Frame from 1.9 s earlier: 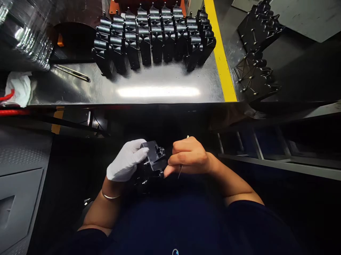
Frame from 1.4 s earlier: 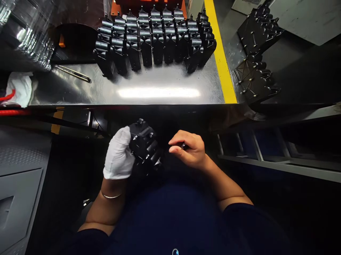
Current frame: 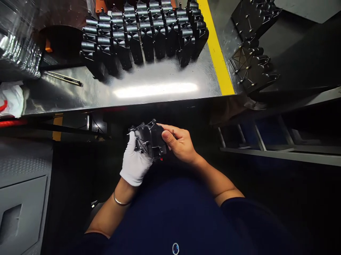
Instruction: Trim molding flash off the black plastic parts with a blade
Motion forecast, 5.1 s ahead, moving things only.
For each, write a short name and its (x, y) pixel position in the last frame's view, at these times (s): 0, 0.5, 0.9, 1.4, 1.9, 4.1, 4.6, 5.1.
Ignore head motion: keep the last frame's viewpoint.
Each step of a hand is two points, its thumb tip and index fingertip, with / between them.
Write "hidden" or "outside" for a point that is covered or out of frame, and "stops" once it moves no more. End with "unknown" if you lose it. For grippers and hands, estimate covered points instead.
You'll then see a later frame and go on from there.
black plastic molded part: (148, 140) (138, 139) (128, 137) (135, 140) (162, 118) (208, 37) stops
thin metal trimming blade: (173, 134) (178, 132) (172, 145) (183, 141) (208, 116) (209, 79) (173, 124) (154, 112)
red air blow gun: (6, 119) (6, 119) (6, 119) (6, 119) (6, 119) hidden hidden (132, 155)
left hand: (134, 131)/(146, 128) (124, 138)/(131, 129) (111, 136)/(120, 124) (137, 145)/(139, 140) (155, 134)/(164, 141) unknown
right hand: (162, 134)/(151, 128) (168, 132)/(162, 135) (157, 160)/(155, 128) (162, 147)/(163, 129) (188, 116)/(186, 110) (208, 76)/(206, 78) (170, 118)/(171, 120) unknown

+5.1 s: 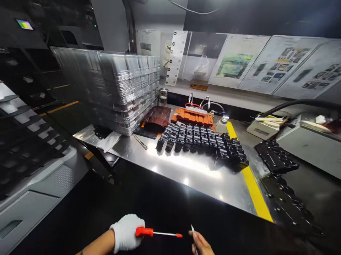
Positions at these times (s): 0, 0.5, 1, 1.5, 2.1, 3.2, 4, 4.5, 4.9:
black plastic molded part: (238, 157) (238, 157) (238, 157) (238, 157) (235, 158) (232, 156) (223, 184) (146, 204) (121, 217)
thin metal trimming blade: (184, 195) (172, 173) (138, 147) (141, 148) stops
red air blow gun: (145, 232) (112, 228) (100, 235) (166, 219) outside outside outside outside outside
left hand: (139, 237)/(138, 240) (122, 232)/(119, 230) (117, 233)/(115, 232) (171, 214)/(170, 197) (250, 162)/(249, 156) (250, 169)/(245, 159) (244, 184)/(238, 176) (154, 207)/(158, 192) (129, 201)/(130, 215)

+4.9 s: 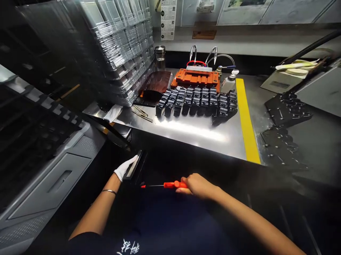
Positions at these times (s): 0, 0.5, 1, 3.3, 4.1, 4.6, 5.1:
black plastic molded part: (135, 166) (144, 157) (141, 163) (244, 126) stops
red air blow gun: (176, 185) (184, 170) (176, 178) hidden hidden (174, 162) (156, 175)
black plastic molded part: (221, 110) (221, 110) (221, 110) (226, 130) (167, 159) (117, 184) (118, 164)
left hand: (139, 157)/(141, 165) (144, 161)/(143, 156) (144, 152)/(142, 155) (240, 131)/(230, 130) unknown
right hand: (177, 182)/(186, 183) (182, 174)/(191, 179) (175, 183)/(186, 183) unknown

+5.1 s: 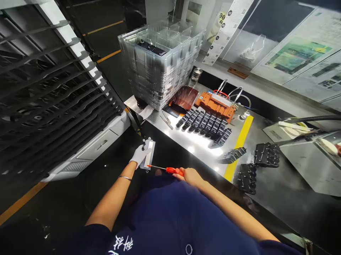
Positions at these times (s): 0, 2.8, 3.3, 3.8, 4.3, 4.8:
red air blow gun: (174, 171) (196, 170) (187, 172) (205, 167) (244, 178) (252, 190)
black plastic molded part: (148, 154) (229, 153) stops
black plastic molded part: (222, 138) (152, 167) (153, 154) (171, 158) (214, 147) (228, 149)
left hand: (148, 147)/(148, 146) (157, 167)/(155, 162) (155, 147)/(153, 147) (176, 153)/(174, 149) (216, 150)/(212, 146) (237, 139)/(233, 135)
right hand: (173, 175)/(180, 177) (195, 172)/(201, 178) (186, 176)/(193, 179) (204, 169)/(208, 175) (243, 179)/(234, 184) (253, 190)/(246, 195)

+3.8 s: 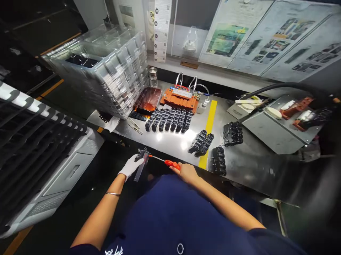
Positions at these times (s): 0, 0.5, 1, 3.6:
red air blow gun: (172, 164) (208, 164) (219, 173) (188, 138)
black plastic molded part: (141, 164) (180, 141) (192, 140) (192, 140)
left hand: (144, 159)/(143, 155) (183, 144)/(180, 140) (201, 127)/(197, 124) unknown
right hand: (170, 167)/(177, 171) (206, 166)/(202, 171) (217, 173)/(215, 179) (181, 137)/(178, 139)

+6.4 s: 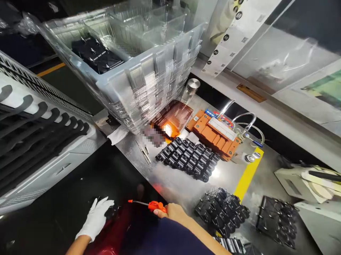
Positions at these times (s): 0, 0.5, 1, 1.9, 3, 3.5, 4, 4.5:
red air blow gun: (157, 207) (162, 205) (147, 218) outside outside outside outside outside
black plastic molded part: (108, 210) (115, 204) (113, 203) (87, 220) (204, 193) stops
black plastic molded part: (209, 168) (209, 168) (209, 168) (209, 168) (209, 168) (209, 166) (181, 182) (115, 215)
left hand: (108, 214)/(113, 204) (116, 194)/(116, 192) (115, 195)/(112, 194) (79, 218)/(82, 214) (214, 211)/(210, 199) (215, 188)/(211, 186) (188, 204)/(181, 183) (123, 219)/(126, 207)
right hand: (154, 211)/(164, 220) (160, 209)/(170, 217) (145, 223)/(156, 230) outside outside outside outside outside

